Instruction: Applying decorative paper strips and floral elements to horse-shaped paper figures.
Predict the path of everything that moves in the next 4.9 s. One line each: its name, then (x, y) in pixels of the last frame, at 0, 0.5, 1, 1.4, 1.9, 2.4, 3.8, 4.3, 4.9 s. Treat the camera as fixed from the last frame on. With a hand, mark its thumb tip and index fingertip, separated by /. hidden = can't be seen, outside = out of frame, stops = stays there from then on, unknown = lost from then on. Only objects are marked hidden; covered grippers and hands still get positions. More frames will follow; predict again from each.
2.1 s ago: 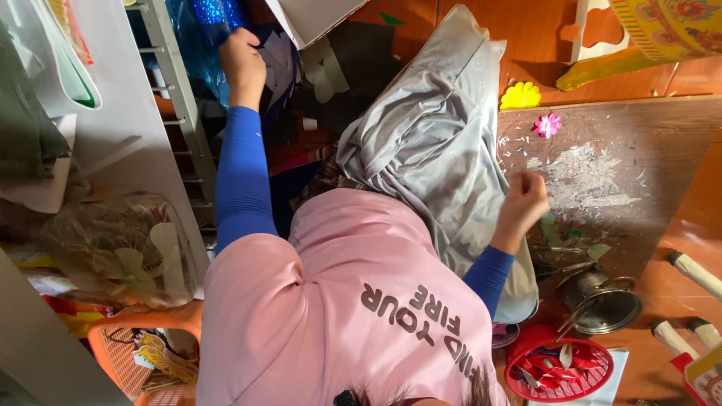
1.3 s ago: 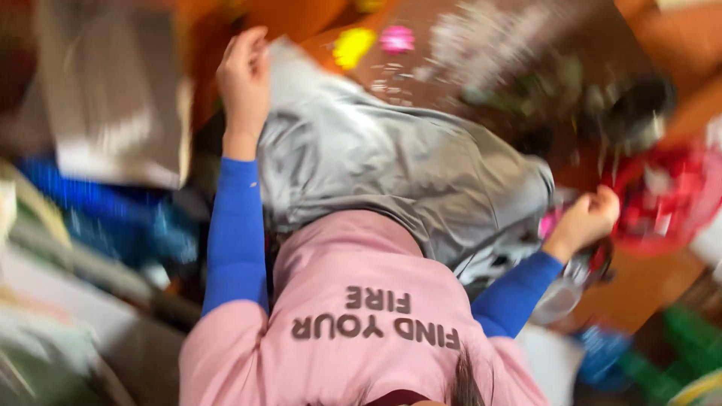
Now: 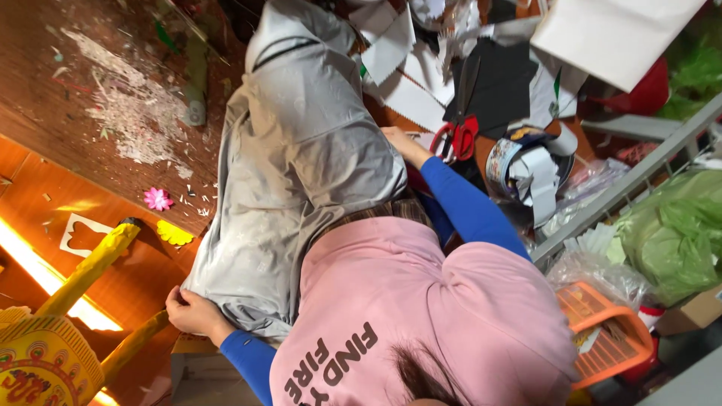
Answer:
blue foil zigzag strip: hidden hidden hidden (465, 50) (488, 23) (285, 111) outside outside outside
left hand: (181, 291)/(175, 289) (220, 257)/(217, 250) (303, 263)/(307, 258) (239, 278)/(238, 263) (227, 270)/(225, 257) (217, 247)/(191, 229) outside outside outside
right hand: (373, 134)/(365, 137) (424, 137)/(420, 149) (412, 179)/(428, 178) (463, 52)/(461, 48) (486, 18)/(486, 15) (232, 186)/(214, 187) unknown

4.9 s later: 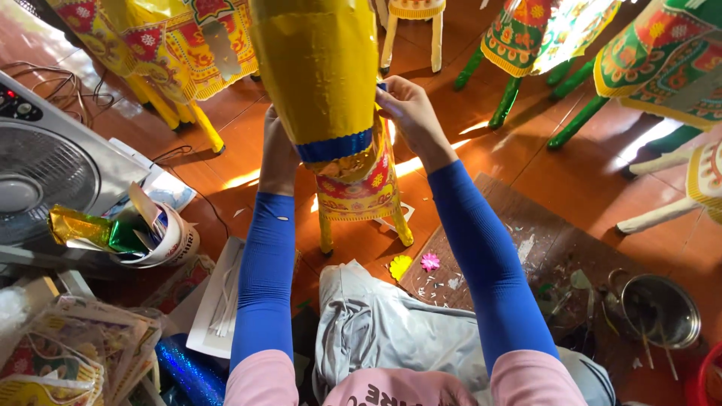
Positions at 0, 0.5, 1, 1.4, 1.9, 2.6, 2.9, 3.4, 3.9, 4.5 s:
blue foil zigzag strip: (335, 147) (368, 136) (419, 120) (426, 117) (385, 112) (320, 69) stops
bunch of white fringed paper strips: (226, 299) (226, 299) (226, 299) (226, 299) (226, 299) (226, 299) (226, 299) (226, 299) (229, 274) (232, 263)
left hand: (299, 99)/(307, 95) (311, 80)/(319, 70) (335, 67)/(342, 65) (346, 80)/(349, 77) (318, 106)/(324, 75) (314, 114)/(309, 89) (235, 201)/(230, 194) (244, 252)/(242, 249) (252, 231)/(244, 224) (267, 236)/(264, 234)
right hand: (376, 87)/(374, 93) (409, 89)/(402, 80) (462, 95)/(448, 68) (443, 101)/(435, 80) (426, 118)/(424, 89) (423, 99)/(398, 81) (436, 193)/(436, 184) (450, 263)/(448, 263) (447, 269)/(443, 268) (399, 271)/(398, 275)

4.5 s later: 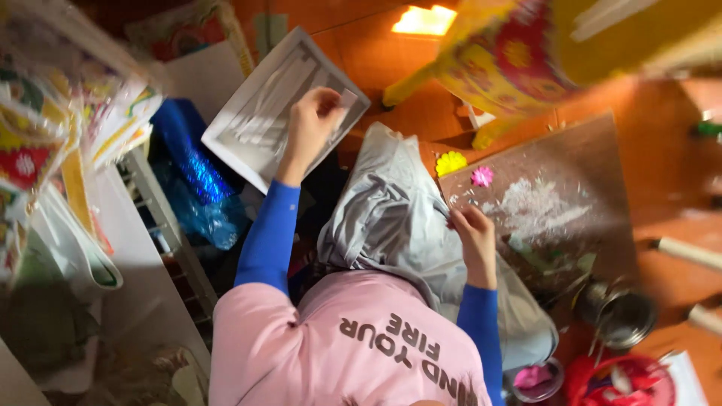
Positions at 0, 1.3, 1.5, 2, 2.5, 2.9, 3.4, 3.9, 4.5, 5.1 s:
white fringed paper strip: (342, 104) (475, 203) (490, 206) (486, 196) (486, 203) (440, 170) (424, 171) (473, 197) (506, 191) (488, 192)
white fringed paper strip: hidden hidden hidden hidden (507, 238) (597, 311) (557, 303) (607, 265) (568, 195) (566, 184)
bunch of white fringed paper strips: (271, 113) (271, 113) (311, 108) (311, 147) stops
left hand: (338, 105)/(336, 99) (463, 144)/(460, 131) (351, 93)/(354, 67) (461, 164)/(469, 150) (517, 197)/(521, 193) (484, 172)/(488, 168) (459, 178)/(458, 172) (526, 200)/(525, 195) (551, 194)/(557, 191) (543, 180)/(548, 178)
right hand: (457, 212)/(453, 213) (531, 209)/(534, 207) (534, 213)/(539, 212) (524, 205)/(523, 204) (552, 246)/(556, 243) (639, 327)/(648, 327) (611, 300)/(610, 298) (649, 269)/(646, 264) (562, 217)/(572, 199) (585, 201)/(592, 182)

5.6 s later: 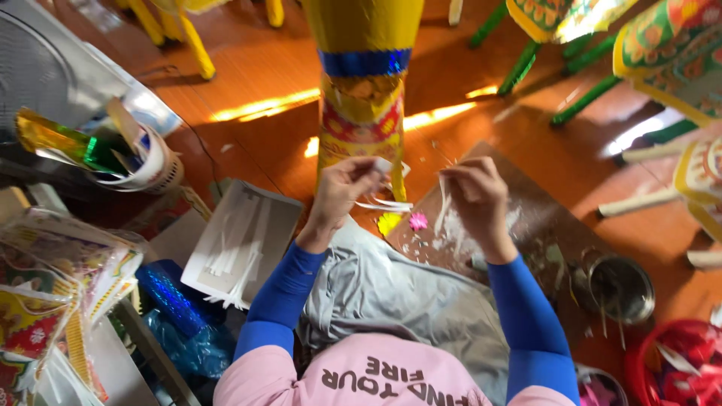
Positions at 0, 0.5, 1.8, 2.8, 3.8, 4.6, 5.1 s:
white fringed paper strip: (384, 203) (320, 63) (283, 52) (277, 112) stops
white fringed paper strip: (443, 203) (415, 104) (389, 97) (382, 124) stops
small paper flower cutout: hidden hidden hidden hidden hidden (421, 250) (464, 305)
left hand: (375, 173)/(380, 161) (312, 55)/(300, 32) (308, 71)/(300, 25) (205, 102)/(165, 85) (418, 242)/(416, 243) (427, 242)/(422, 245) (455, 306)/(469, 300)
right hand: (450, 184)/(443, 173) (435, 51)/(436, 37) (424, 53)/(408, 23) (473, 143)/(474, 148) outside (536, 404)/(543, 396) (515, 357)/(518, 354)

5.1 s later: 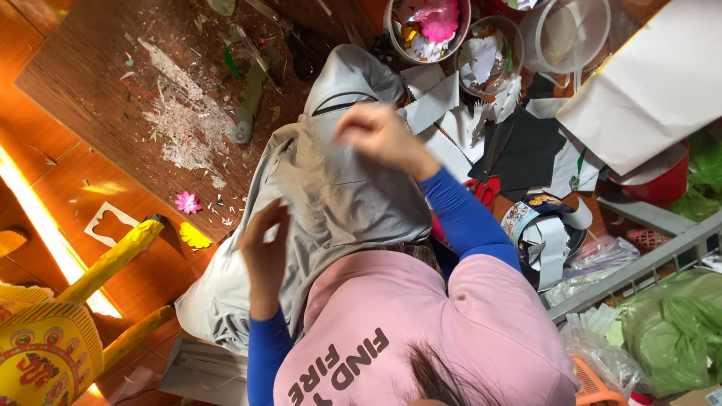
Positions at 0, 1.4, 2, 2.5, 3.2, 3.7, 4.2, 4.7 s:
small paper flower cutout: (281, 203) (255, 224) (261, 222) (255, 238) (253, 233) (167, 226) (142, 256) (146, 251)
small paper flower cutout: hidden outside outside outside outside (140, 170) (120, 280) (118, 282)
left hand: (284, 216)/(273, 199) (249, 228)/(248, 223) (254, 227)/(254, 222) (252, 241)/(249, 235) (247, 236)/(247, 231) (172, 239)/(167, 230) (147, 263)/(142, 245) (147, 261)/(143, 247)
right hand: (346, 136)/(341, 131) outside outside outside outside (148, 163)/(139, 167) (150, 275)/(120, 290) (137, 272)/(114, 285)

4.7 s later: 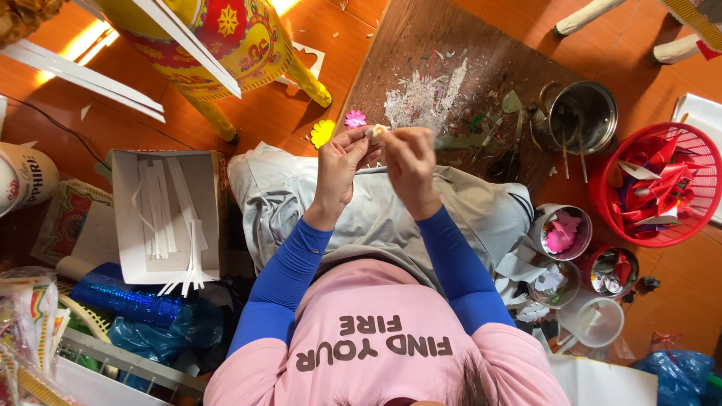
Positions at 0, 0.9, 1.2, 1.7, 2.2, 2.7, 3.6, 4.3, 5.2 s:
small paper flower cutout: (373, 133) (320, 131) (146, 129) outside hidden hidden hidden hidden hidden
small paper flower cutout: (381, 131) (321, 133) (335, 60) outside outside hidden hidden hidden hidden
left hand: (366, 137)/(373, 128) (310, 134)/(317, 123) (139, 141)/(133, 124) outside (28, 20)/outside (52, 57)/outside (114, 116)/(70, 101) (351, 143)/(345, 116) (370, 156)/(370, 140)
right hand: (388, 142)/(386, 131) (337, 143)/(322, 133) (348, 49)/(347, 41) outside outside outside (498, 86)/(506, 81) (565, 305)/(564, 308) (555, 308)/(558, 301)

